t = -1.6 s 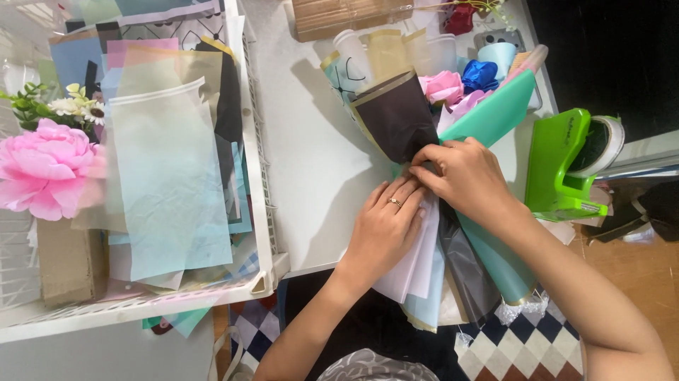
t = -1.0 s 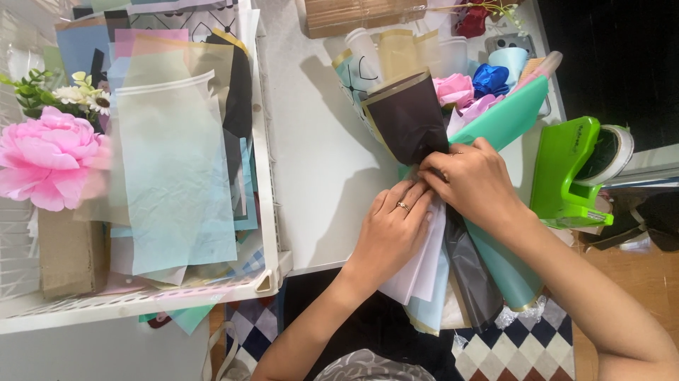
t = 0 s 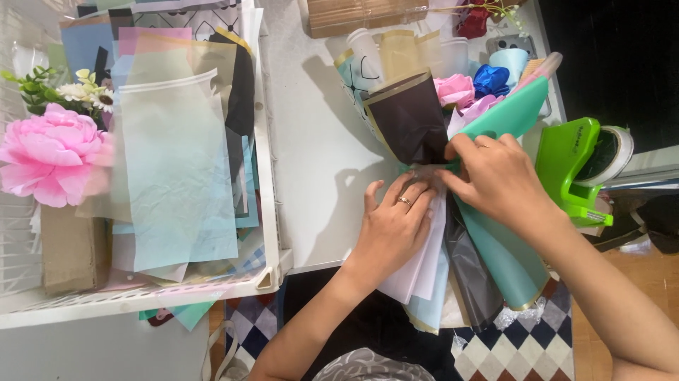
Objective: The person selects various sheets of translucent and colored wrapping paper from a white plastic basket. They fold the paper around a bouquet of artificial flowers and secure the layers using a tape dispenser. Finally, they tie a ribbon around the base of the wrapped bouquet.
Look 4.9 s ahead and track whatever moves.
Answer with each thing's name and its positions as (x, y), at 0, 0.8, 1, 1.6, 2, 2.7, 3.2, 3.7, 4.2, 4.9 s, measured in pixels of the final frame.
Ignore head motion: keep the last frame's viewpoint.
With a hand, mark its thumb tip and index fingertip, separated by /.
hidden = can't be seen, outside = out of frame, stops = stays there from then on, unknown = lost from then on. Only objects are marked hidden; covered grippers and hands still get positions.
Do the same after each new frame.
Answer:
bouquet of artificial flowers wrapped in colored paper: (446, 161) (446, 160) (446, 161) (445, 158) (445, 158) (447, 159) (447, 159) (448, 160) (408, 164) (408, 164)
left hand: (427, 210)/(433, 195) (426, 208)/(433, 193) (423, 204)/(431, 193) (422, 203)/(431, 193) (421, 203)/(431, 192) (402, 186)/(421, 187) (381, 174)/(393, 187) (381, 180)/(389, 188) (375, 265)/(390, 249) (251, 228)/(211, 189)
right hand: (444, 172)/(453, 155) (450, 170)/(489, 157) (471, 173)/(515, 162) (464, 199)/(459, 186) (504, 180)/(494, 179) (503, 180)/(496, 183) (501, 181)/(494, 185) (503, 181)/(500, 180) (476, 187)/(472, 186) (467, 197)/(460, 197)

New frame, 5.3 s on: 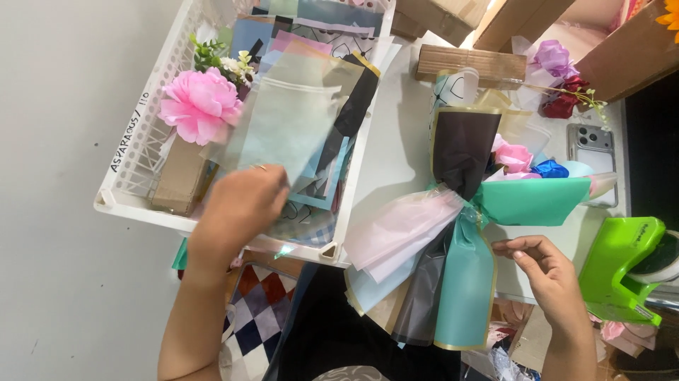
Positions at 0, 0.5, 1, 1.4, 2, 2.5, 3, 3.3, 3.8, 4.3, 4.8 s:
light blue translucent wrapping sheet with white stripes: (281, 143) (475, 204) (551, 270) (565, 257) (561, 306) (509, 301) (502, 305) (496, 302) (487, 311) (476, 294) (470, 288)
left hand: (280, 186)/(272, 196) (438, 247)/(447, 245) (494, 307)/(528, 235) (552, 378)/(575, 275) (522, 310)/(539, 309) (506, 268)/(516, 252) (524, 289)/(521, 277) (507, 273)/(509, 279) (499, 262)/(494, 266) (482, 238)/(472, 252) (478, 229)/(456, 248)
right hand: (517, 251)/(508, 247) (498, 272)/(565, 245) (559, 295)/(581, 275) (545, 295)/(571, 265) (602, 303)/(596, 230) (529, 294)/(536, 269) (514, 291)/(546, 268) (535, 281)/(541, 261) (506, 272)/(511, 264) (503, 261)/(515, 251) (489, 286)/(498, 233)

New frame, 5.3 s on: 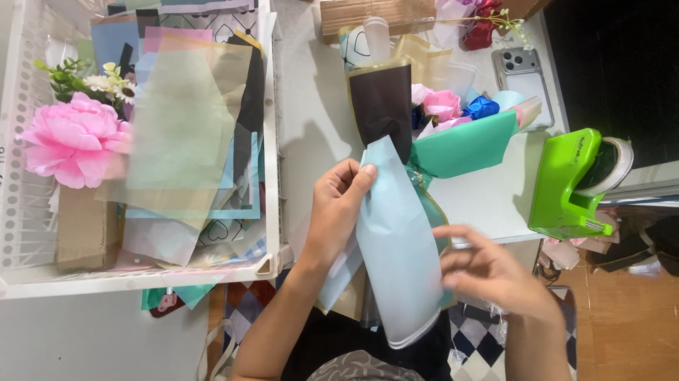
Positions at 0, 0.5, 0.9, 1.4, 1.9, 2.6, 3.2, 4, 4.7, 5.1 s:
light blue translucent wrapping sheet with white stripes: (397, 243) (434, 274) (433, 253) (431, 250) (429, 246) (435, 253) (443, 252) stops
left hand: (374, 167)/(363, 194) (440, 214)/(433, 231) (422, 211)/(429, 180) (440, 234)/(429, 196) (425, 235)/(422, 200) (426, 235)/(414, 209) (434, 233)/(427, 210) (432, 233)/(427, 212) (431, 232)/(425, 211) (427, 231)/(423, 210)
right hand: (445, 280)/(431, 234) (449, 215)/(445, 210) (435, 192)/(435, 189) (423, 182)/(425, 181) (446, 185)/(452, 182) (443, 197)/(426, 178) (605, 209)/(625, 200) (595, 273)/(620, 259) (557, 244)/(560, 247) (542, 282)/(545, 281)

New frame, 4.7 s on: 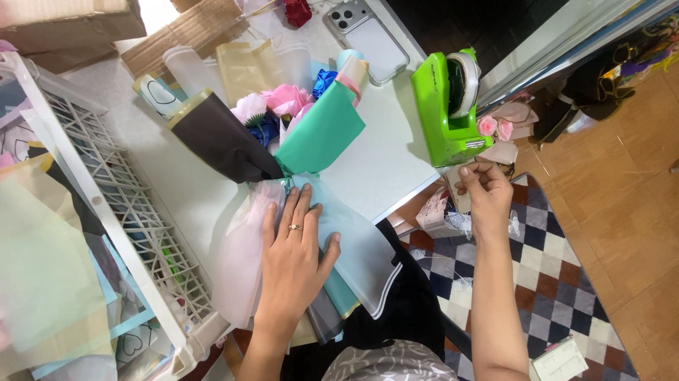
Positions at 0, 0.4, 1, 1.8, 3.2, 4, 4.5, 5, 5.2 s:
light blue translucent wrapping sheet with white stripes: (355, 243) (353, 245) (347, 243) stops
left hand: (333, 230)/(320, 213) (330, 232)/(318, 213) (334, 234)/(315, 210) (334, 232)/(311, 219) (331, 232)/(312, 214) (321, 236)/(309, 213) stops
right hand: (463, 168)/(468, 169) (474, 204)/(476, 201) (330, 187)/(332, 190) (300, 181)/(308, 181) (323, 197)/(323, 185) (325, 175)/(344, 164) (321, 174)/(335, 166) (328, 171)/(335, 167) (333, 168)/(336, 164)

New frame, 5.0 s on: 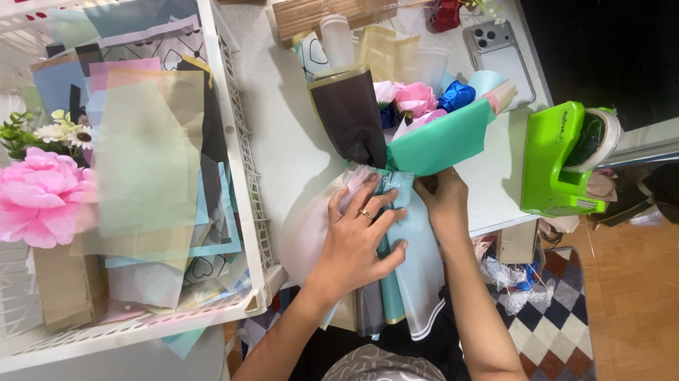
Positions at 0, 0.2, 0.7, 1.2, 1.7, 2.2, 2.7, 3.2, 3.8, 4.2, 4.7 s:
bouquet of artificial flowers wrapped in colored paper: (386, 166) (387, 166) (383, 169) (388, 168) (379, 176) (428, 238) (399, 274) (395, 283) (395, 280) (406, 283) (409, 289)
light blue translucent wrapping sheet with white stripes: (418, 254) (419, 255) (420, 260) (404, 237) (403, 243) (439, 310) (421, 352) (419, 363) (429, 356) (438, 362) (442, 368)
left hand: (401, 242)/(402, 217) (402, 243)/(401, 218) (375, 232)/(355, 186) (373, 237)/(334, 193) (371, 244)/(332, 208) (403, 314)/(372, 270) (393, 317)/(380, 275) (394, 323)/(384, 276) (382, 340)/(350, 266) (384, 360)/(354, 290) (391, 353)/(352, 293)
right hand: (417, 180)/(424, 178) (421, 178)/(425, 175) (447, 201)/(443, 188) (387, 234)/(418, 190) (407, 240)/(422, 193) (423, 253)/(445, 211) (394, 300)/(413, 252) (388, 310)/(406, 258) (407, 335)/(410, 260) (411, 331)/(422, 254) (401, 348)/(425, 264)

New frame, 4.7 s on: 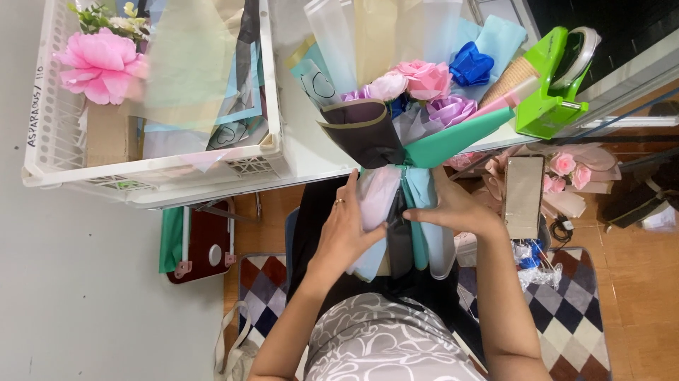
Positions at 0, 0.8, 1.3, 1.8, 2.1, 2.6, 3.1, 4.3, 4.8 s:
bouquet of artificial flowers wrapped in colored paper: (404, 161) (404, 161) (407, 153) (419, 158) (397, 150) stops
left hand: (386, 226)/(353, 169) (347, 184)/(350, 188) (360, 195)/(370, 183) (397, 218)/(375, 192) (394, 217)/(372, 199) (380, 213)/(372, 189) (359, 206)/(361, 189) (381, 228)/(394, 222) (415, 294)/(429, 242)
right hand: (395, 212)/(421, 152) (422, 180)/(426, 165) (411, 171)/(423, 156) (419, 176)/(426, 153) (413, 166)/(401, 164) (584, 125)/(586, 117) (583, 96)/(585, 110) (508, 206)/(506, 219) (437, 287)/(451, 291)

